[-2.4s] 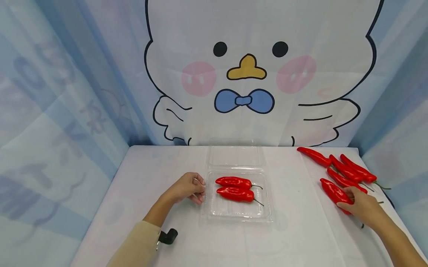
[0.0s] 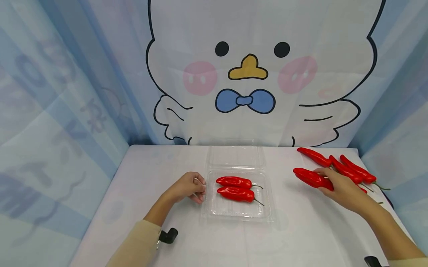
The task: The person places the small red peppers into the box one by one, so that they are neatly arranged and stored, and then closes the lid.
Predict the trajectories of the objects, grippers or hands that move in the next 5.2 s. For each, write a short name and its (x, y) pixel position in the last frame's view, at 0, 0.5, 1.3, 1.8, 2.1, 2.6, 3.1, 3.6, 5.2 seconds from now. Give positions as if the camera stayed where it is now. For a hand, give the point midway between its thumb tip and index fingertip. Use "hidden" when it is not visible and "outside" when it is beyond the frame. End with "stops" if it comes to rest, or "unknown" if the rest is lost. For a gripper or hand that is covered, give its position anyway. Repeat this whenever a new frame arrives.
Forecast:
red chili pepper: (313, 179) (300, 175) (274, 175) (258, 180) (251, 183) (241, 192) (235, 193) (235, 197) (234, 201)
right hand: (315, 183) (304, 179) (279, 179) (263, 182) (257, 186) (247, 195) (243, 195) (242, 201) (241, 203)

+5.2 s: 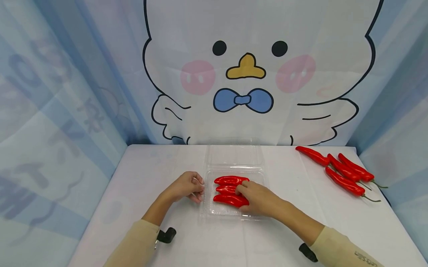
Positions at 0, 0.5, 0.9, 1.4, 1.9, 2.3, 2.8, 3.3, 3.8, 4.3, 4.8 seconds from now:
right hand: (240, 203) (239, 203) (239, 202) (240, 202) (249, 193) (264, 183) (284, 176) (309, 170) (332, 172) (342, 180) (342, 182)

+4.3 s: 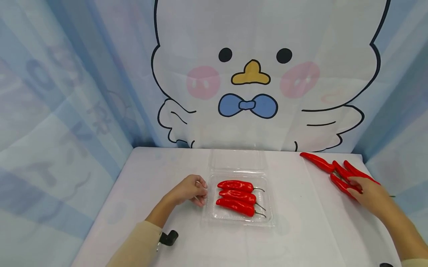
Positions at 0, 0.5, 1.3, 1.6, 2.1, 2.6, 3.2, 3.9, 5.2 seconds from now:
red chili pepper: (346, 189) (345, 192) (344, 194) (342, 194) (343, 195) (343, 190) (326, 180) (294, 174) (243, 190)
right hand: (347, 187) (348, 190) (345, 193) (346, 194) (346, 194) (347, 190) (329, 182) (298, 177) (248, 194)

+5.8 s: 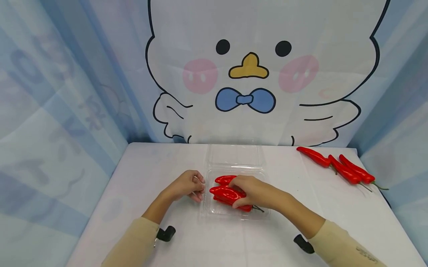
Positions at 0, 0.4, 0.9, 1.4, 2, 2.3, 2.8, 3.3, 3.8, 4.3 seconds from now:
red chili pepper: (229, 195) (227, 202) (225, 206) stops
right hand: (232, 198) (229, 203) (227, 206) (226, 206) (227, 207) (227, 208) (227, 208) (226, 208) (228, 205) (241, 192)

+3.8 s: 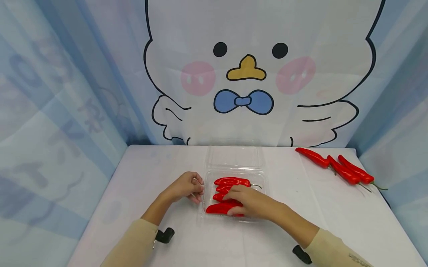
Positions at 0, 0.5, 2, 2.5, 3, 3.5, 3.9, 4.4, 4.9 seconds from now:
right hand: (227, 207) (240, 194) (299, 157) (306, 153) (307, 156) stops

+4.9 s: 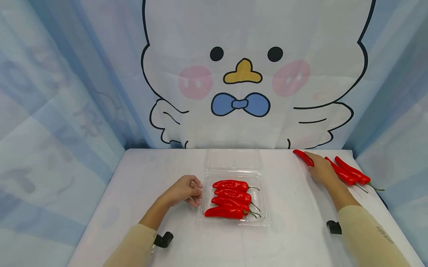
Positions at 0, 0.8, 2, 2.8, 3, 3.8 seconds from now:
red chili pepper: (307, 159) (310, 162) (287, 166) (263, 169) (257, 169) (238, 176)
right hand: (305, 161) (310, 165) (289, 169) (268, 171) (261, 172) (243, 177)

